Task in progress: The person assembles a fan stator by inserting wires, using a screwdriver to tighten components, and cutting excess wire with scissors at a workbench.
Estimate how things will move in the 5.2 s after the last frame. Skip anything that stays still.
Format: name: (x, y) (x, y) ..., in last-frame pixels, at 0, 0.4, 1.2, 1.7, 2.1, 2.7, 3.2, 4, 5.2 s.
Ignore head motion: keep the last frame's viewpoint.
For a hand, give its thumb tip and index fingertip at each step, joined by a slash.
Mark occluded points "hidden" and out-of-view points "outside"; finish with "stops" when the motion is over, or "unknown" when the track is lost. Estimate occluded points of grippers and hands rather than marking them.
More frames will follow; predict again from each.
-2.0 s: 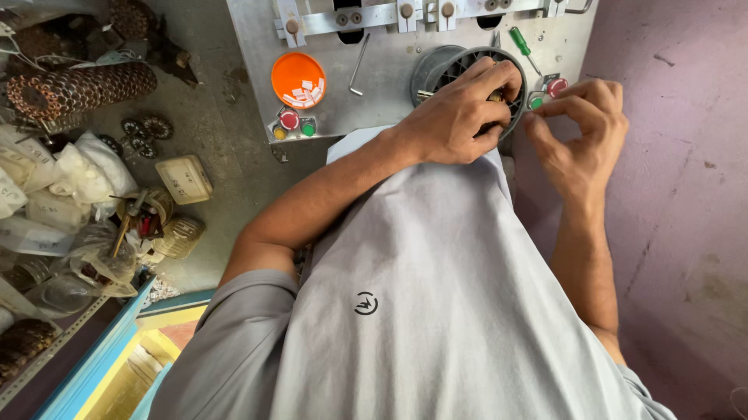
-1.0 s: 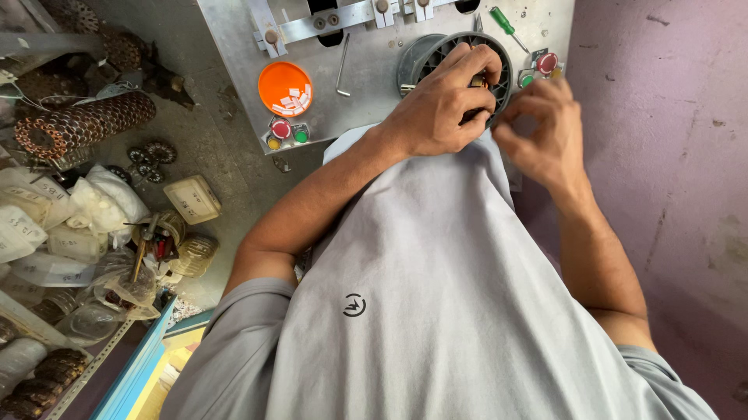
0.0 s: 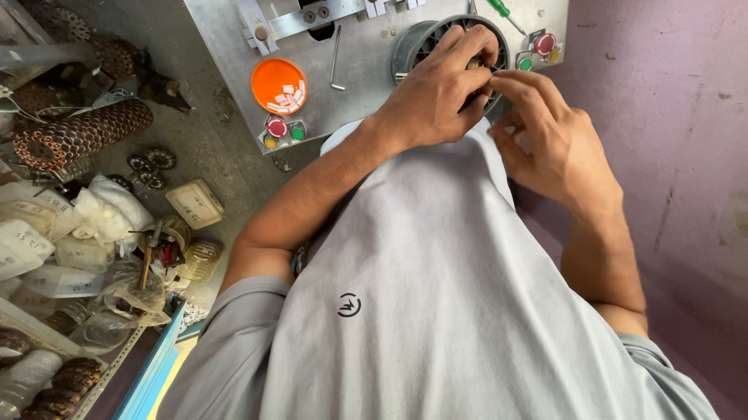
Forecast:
copper-wound fan stator with steel shaft: (473, 65) (466, 68) (473, 69) (461, 128) (463, 97) (467, 88) (468, 85) (472, 88) (543, 80)
left hand: (483, 96)/(477, 94) (477, 96)/(468, 99) (478, 105)/(476, 103) (507, 86)/(500, 79) (453, 69)/(451, 73) (436, 104)/(438, 89) (454, 95)/(449, 84) (385, 102)/(386, 103) (455, 105)/(438, 107)
right hand: (506, 133)/(512, 108) (505, 104)/(506, 101) (504, 114)/(505, 112) (512, 94)/(546, 78) (476, 102)/(477, 94) (455, 135)/(490, 74) (457, 116)/(487, 85) (432, 140)/(420, 140) (579, 37)/(560, 33)

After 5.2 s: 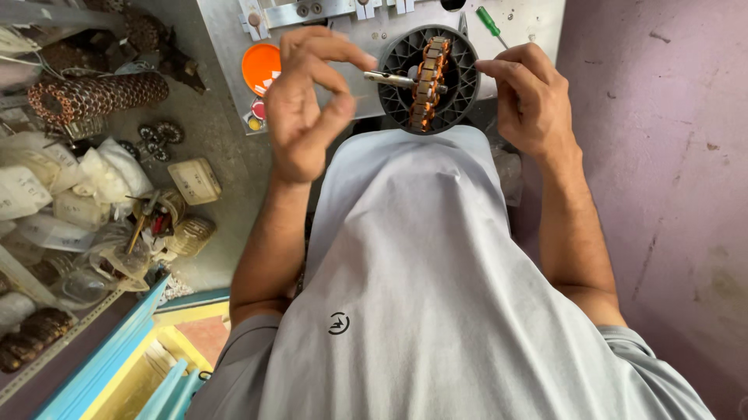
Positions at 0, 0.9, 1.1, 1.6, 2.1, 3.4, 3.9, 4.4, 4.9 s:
copper-wound fan stator with steel shaft: (429, 83) (429, 83) (429, 83) (438, 108) (433, 100) (417, 101) stops
left hand: (350, 100)/(340, 102) (470, 98)/(495, 30) (473, 84)/(478, 65) (416, 89)/(415, 83) (428, 102)/(422, 93) (427, 103)/(422, 99) (429, 101)/(428, 97) stops
right hand: (503, 77)/(485, 68) (487, 95)/(491, 90) (494, 96)/(500, 91) (488, 70)/(500, 57) (490, 62)/(506, 50) (450, 107)/(448, 103) (459, 85)/(461, 82) (458, 105)/(458, 96) (458, 106)/(455, 98)

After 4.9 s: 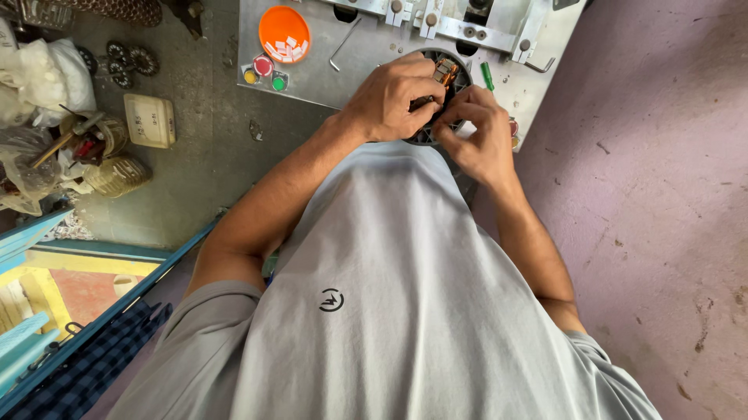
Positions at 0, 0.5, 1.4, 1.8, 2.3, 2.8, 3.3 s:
copper-wound fan stator with steel shaft: (443, 77) (443, 75) (440, 76) (407, 113) (409, 92) (421, 100) (420, 108)
left hand: (433, 103)/(433, 101) (435, 102)/(433, 101) (433, 106)/(430, 105) (434, 83)/(433, 76) (407, 97)/(416, 84) (407, 62)/(411, 64) (401, 81)/(408, 72)
right hand: (449, 118)/(449, 111) (461, 106)/(460, 100) (454, 114)/(457, 110) (453, 120)/(456, 117) (427, 85)/(427, 84) (432, 108)/(442, 107) (443, 115)/(453, 120)

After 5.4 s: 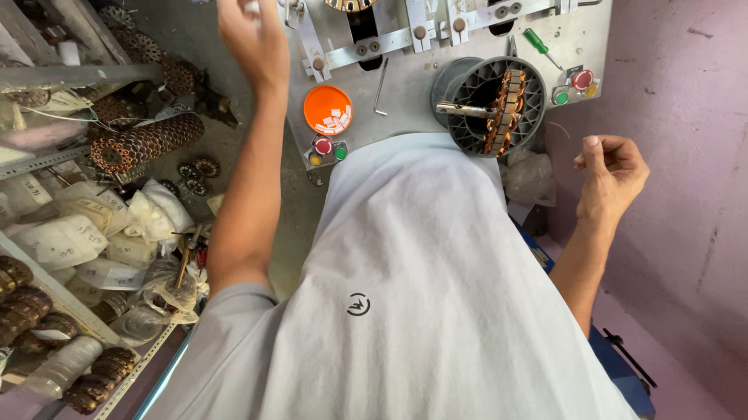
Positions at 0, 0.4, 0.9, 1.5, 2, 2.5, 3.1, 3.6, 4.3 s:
copper-wound fan stator with steel shaft: (504, 112) (504, 112) (504, 112) (504, 112) (504, 112) (520, 119) (507, 128) stops
right hand: (590, 135)/(591, 142) (577, 115)/(579, 118) (580, 129)/(583, 131) (568, 133)/(575, 136) (560, 126)/(566, 121) (610, 140)/(620, 138) (511, 129)/(527, 119) (528, 137)/(544, 130) (500, 152)/(484, 149)

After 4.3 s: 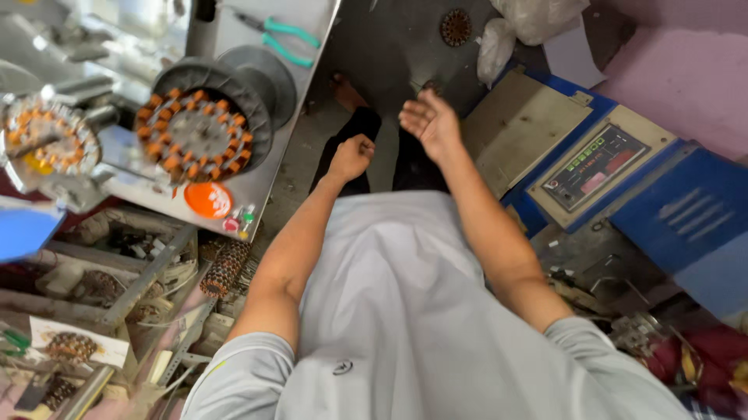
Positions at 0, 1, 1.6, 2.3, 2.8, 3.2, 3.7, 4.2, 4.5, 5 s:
copper-wound fan stator with steel shaft: (194, 133) (194, 133) (194, 133) (194, 133) (412, 61) (408, 61) (409, 54) (409, 58) outside outside
blue-handled scissors: hidden hidden (433, 147) (510, 148) (515, 173) (485, 140) (476, 125) (474, 129) (496, 88) outside
right hand: (433, 88)/(419, 91) (448, 121)/(441, 118) (460, 168)/(449, 158) (507, 156)/(508, 133) (510, 216)/(501, 191) (497, 173)/(485, 163) (492, 160)/(481, 152) (487, 165)/(478, 156) (486, 130)/(494, 122) (483, 11)/outside

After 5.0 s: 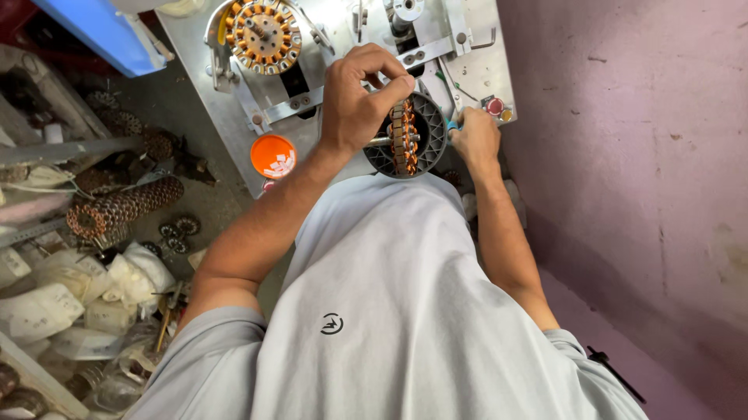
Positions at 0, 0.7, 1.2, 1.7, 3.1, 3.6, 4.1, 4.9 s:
blue-handled scissors: (452, 105) (470, 63) (470, 63) (470, 63) (470, 63) (470, 63) (470, 63) hidden
left hand: (408, 80)/(404, 87) (402, 84)/(398, 92) (395, 76)/(395, 78) (383, 87)/(381, 88) (402, 105)/(391, 68) (352, 74)/(349, 68) (315, 134)/(313, 131) (244, 218)/(243, 213)
right hand: (453, 125)/(463, 117) (419, 92)/(417, 80) (420, 73)/(421, 70) (399, 92)/(400, 86) unknown

